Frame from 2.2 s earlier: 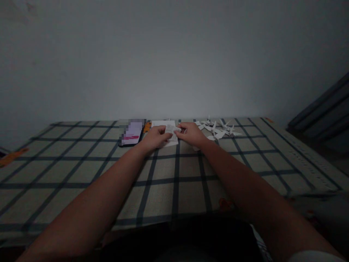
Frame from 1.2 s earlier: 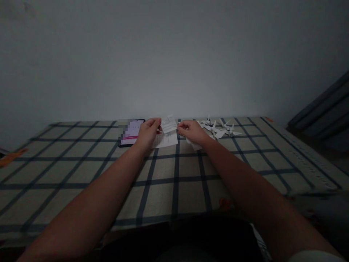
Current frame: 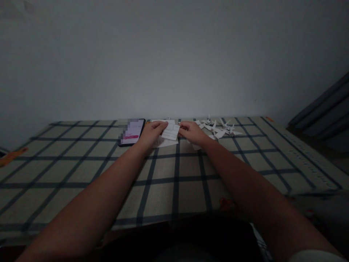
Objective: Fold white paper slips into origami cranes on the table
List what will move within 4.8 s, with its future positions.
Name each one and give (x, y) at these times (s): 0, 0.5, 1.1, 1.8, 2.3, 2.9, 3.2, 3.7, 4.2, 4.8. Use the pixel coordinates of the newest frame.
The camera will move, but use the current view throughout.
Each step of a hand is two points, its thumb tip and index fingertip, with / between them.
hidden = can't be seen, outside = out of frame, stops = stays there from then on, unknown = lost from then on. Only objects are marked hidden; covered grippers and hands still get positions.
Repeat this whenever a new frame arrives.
left hand: (170, 123)/(169, 128) (173, 127)/(170, 129) (171, 126)/(168, 129) (173, 126)/(171, 128) (174, 128)/(174, 131) (171, 129)/(169, 133) (169, 128)/(170, 132) (176, 128)/(175, 133) (176, 133)/(178, 135) (177, 134)/(178, 130)
right hand: (178, 131)/(176, 133) (175, 130)/(176, 134) (176, 130)/(176, 133) (178, 126)/(180, 132) (178, 126)/(179, 131) (172, 136)/(172, 131) (174, 132)/(172, 131) (177, 130)/(178, 130) (177, 132)/(172, 127) (175, 134)/(169, 130)

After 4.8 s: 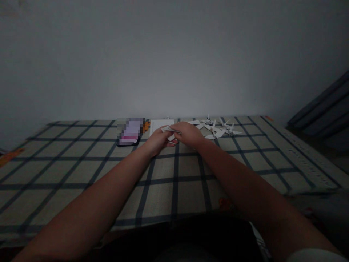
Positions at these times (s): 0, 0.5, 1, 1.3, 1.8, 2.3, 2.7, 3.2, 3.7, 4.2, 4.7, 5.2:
left hand: (176, 134)/(177, 130) (177, 133)/(178, 132) (174, 132)/(178, 134) (173, 129)/(174, 128) (170, 131)/(170, 129) (170, 131)/(170, 127) (174, 129)/(173, 128) (172, 130)/(171, 130) (175, 131)/(175, 129) (175, 133)/(177, 133) (174, 133)/(177, 132) (174, 131)/(175, 137)
right hand: (175, 134)/(168, 130) (174, 134)/(167, 128) (176, 128)/(171, 125) (176, 127)/(177, 126) (177, 130)/(171, 130) (175, 133)/(173, 134) (174, 131)/(171, 129) (174, 130)/(171, 129) (173, 132)/(172, 111) (172, 131)/(171, 128) (172, 129)/(172, 127) (173, 128)/(172, 124)

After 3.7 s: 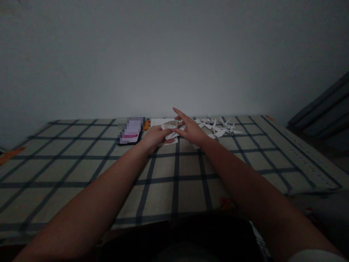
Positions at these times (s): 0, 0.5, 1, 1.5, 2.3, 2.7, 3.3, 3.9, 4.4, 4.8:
left hand: (176, 130)/(175, 128) (176, 133)/(177, 132) (174, 132)/(178, 132) (175, 130)/(175, 136) (170, 132)/(172, 131) (174, 133)/(174, 135) stops
right hand: (173, 131)/(173, 110) (173, 130)/(171, 127) (173, 128)/(172, 127) (173, 127)/(173, 123) (174, 129)/(170, 119) (174, 129)/(172, 124) (174, 130)/(171, 122) stops

